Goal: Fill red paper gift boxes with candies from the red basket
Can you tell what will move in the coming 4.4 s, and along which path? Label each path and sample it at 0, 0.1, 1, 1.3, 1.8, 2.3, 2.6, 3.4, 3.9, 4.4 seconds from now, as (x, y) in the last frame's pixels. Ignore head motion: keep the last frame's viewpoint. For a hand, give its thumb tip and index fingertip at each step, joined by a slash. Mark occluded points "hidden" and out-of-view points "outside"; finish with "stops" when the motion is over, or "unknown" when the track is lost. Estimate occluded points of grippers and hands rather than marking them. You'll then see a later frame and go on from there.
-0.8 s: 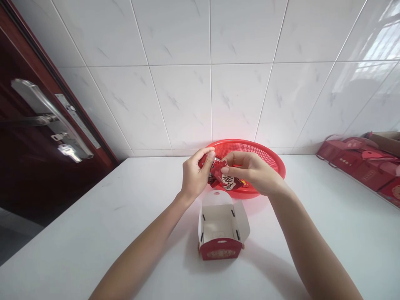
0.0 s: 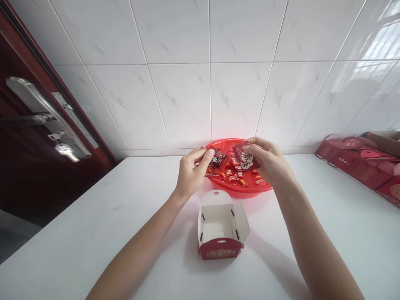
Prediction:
red snack packet with black character: (212, 169) (213, 168) (214, 166) (215, 165) (215, 164) (216, 164) (215, 165) (213, 162) (211, 159) (213, 166)
red packet with round white label: (244, 157) (243, 162) (233, 169) (236, 165) (235, 166) (236, 165) (237, 164) (237, 161) (236, 162) (237, 165)
left hand: (215, 149)/(210, 167) (213, 147)/(210, 165) (212, 148)/(215, 159) (214, 150)/(219, 157) (214, 151)/(220, 159) (215, 149)/(221, 152) (215, 148)/(223, 150) (215, 150)/(221, 152) (215, 152)/(220, 157) (216, 148)/(221, 153)
right hand: (241, 147)/(245, 148) (237, 152)/(242, 151) (220, 156)/(227, 163) (223, 153)/(232, 160) (222, 153)/(224, 153) (222, 154)/(231, 159) (223, 157)/(235, 162) (219, 159)/(226, 160) (223, 160)/(226, 163) (223, 156)/(231, 163)

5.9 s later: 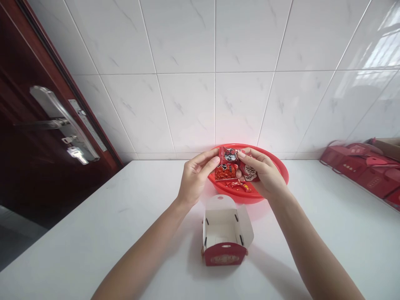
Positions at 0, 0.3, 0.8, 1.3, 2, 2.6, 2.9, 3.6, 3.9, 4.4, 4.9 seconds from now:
red packet with round white label: (249, 171) (249, 171) (261, 164) (259, 166) (253, 168) stops
small dark red and black candy packet: (229, 155) (230, 156) (243, 151) (240, 154) (235, 154) stops
left hand: (223, 157)/(222, 150) (225, 159)/(219, 150) (226, 166)/(221, 153) (226, 160)/(225, 153) (231, 164)/(231, 160) (229, 163)/(227, 160) (226, 161)/(224, 156) (231, 167)/(226, 159) (232, 166)/(228, 158) (236, 174)/(227, 162) (234, 174)/(226, 163)
right hand: (236, 152)/(240, 159) (236, 152)/(240, 161) (251, 146)/(256, 154) (246, 149)/(251, 156) (242, 149)/(246, 157) (242, 150)/(245, 158) (241, 151)/(245, 158) (238, 152)/(243, 160) (241, 151)/(245, 159) stops

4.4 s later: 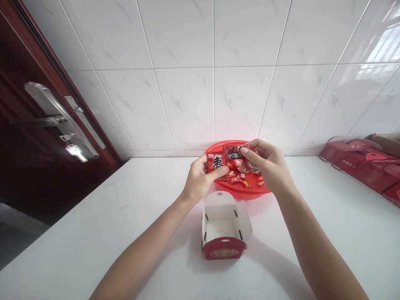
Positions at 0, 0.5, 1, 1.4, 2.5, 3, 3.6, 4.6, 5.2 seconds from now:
red snack packet with black character: (216, 163) (216, 164) (215, 166) (215, 166) (212, 161) (219, 158) (217, 160) (218, 162) (222, 172)
red packet with round white label: (253, 165) (253, 165) (256, 165) (257, 164) (248, 169) (255, 166) (254, 167) (252, 170) (262, 166)
small dark red and black candy packet: (233, 152) (233, 152) (236, 151) (237, 151) (228, 175) (234, 173) (234, 175) (232, 180) (241, 172)
left hand: (235, 170)/(226, 159) (233, 170)/(225, 160) (229, 163)/(226, 159) (230, 163)/(224, 159) (232, 165)/(223, 164) (232, 163)/(227, 160) (225, 156)/(222, 162) (226, 155)/(225, 159) (230, 162)/(231, 167)
right hand: (239, 147)/(244, 156) (240, 148)/(246, 156) (242, 147)/(250, 156) (243, 146)/(248, 154) (228, 172)/(232, 174) (236, 167)/(241, 170) (236, 172)/(240, 172) (235, 177)/(238, 176) (244, 167)/(246, 169)

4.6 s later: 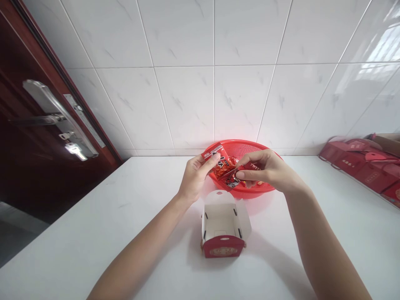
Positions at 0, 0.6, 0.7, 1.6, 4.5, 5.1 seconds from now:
red paper gift box: (223, 229) (223, 229) (223, 229) (223, 229) (220, 239) (210, 241)
red snack packet with black character: (218, 161) (222, 171) (223, 172) (225, 178) hidden (212, 240)
red packet with round white label: (252, 169) (262, 165) (262, 165) (260, 168) (254, 210) (254, 236)
small dark red and black candy packet: (231, 179) (241, 171) (241, 171) (239, 170) hidden hidden
left hand: (226, 154)/(225, 157) (229, 161)/(230, 166) (229, 160)/(230, 168) (238, 166)/(235, 176) unknown
right hand: (235, 176)/(237, 175) (244, 166)/(245, 168) (243, 164)/(246, 167) (240, 161)/(245, 164) (246, 226)/(240, 230) (255, 251)/(268, 251)

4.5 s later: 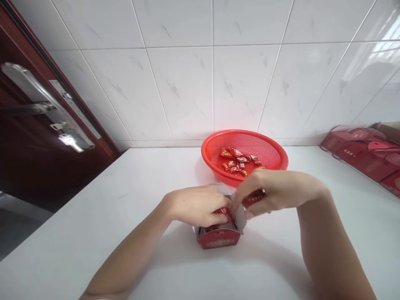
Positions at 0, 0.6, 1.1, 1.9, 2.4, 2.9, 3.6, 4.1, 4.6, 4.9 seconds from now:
red paper gift box: (219, 227) (209, 229) (209, 224) (209, 224) (209, 224) (209, 224) (209, 224) (215, 230) (218, 216) (220, 215)
red snack packet with black character: hidden (212, 228) (216, 218) stops
red packet with round white label: (254, 198) (253, 224) (247, 178) (236, 166) (209, 201) (211, 212) stops
small red wrapped candy: hidden hidden hidden hidden (236, 166) (224, 174) (220, 178) (223, 212) (223, 200) (220, 205)
right hand: (245, 214)/(239, 218) (254, 237)/(266, 238) (226, 164)/(232, 182) (225, 145)/(231, 159) (234, 163)/(231, 161) (226, 177)/(220, 171) (225, 180)/(222, 179) (231, 209)/(224, 213) (233, 194)/(228, 204) (230, 189)/(218, 194)

